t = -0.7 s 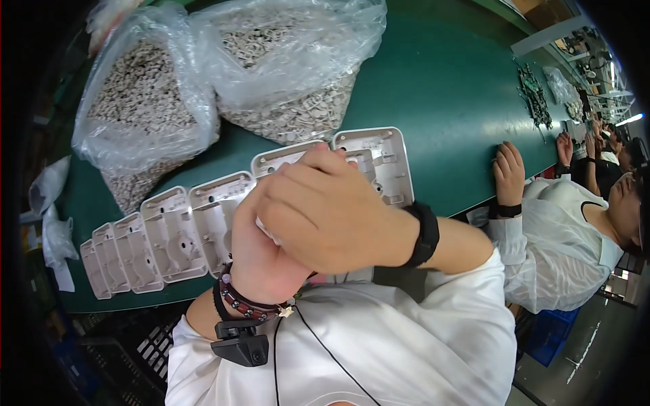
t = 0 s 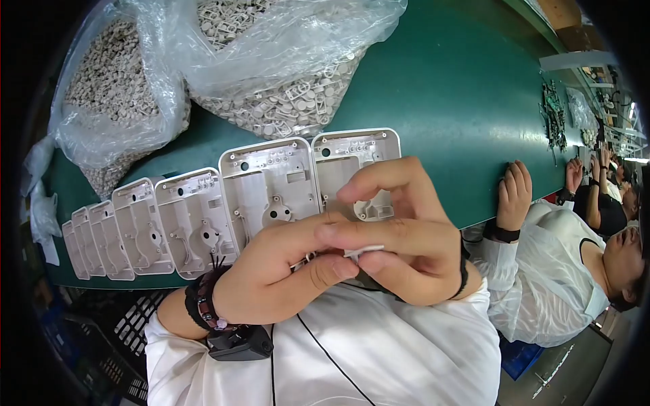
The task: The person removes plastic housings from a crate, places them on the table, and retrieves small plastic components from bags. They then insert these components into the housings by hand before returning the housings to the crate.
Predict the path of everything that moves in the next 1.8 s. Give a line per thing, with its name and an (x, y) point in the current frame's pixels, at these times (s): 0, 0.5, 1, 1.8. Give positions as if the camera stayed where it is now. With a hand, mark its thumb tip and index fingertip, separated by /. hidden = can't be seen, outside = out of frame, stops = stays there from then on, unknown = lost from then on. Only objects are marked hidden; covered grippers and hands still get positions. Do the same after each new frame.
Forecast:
handful of small white plastic components: (302, 263) hidden hidden (181, 268)
left hand: (353, 257)/(366, 242) (351, 270)/(361, 254) (308, 246)/(300, 172) (186, 284)/(218, 251)
right hand: (364, 257)/(334, 230) (391, 217)/(392, 205) (359, 159)/(345, 151) (207, 287)/(203, 259)

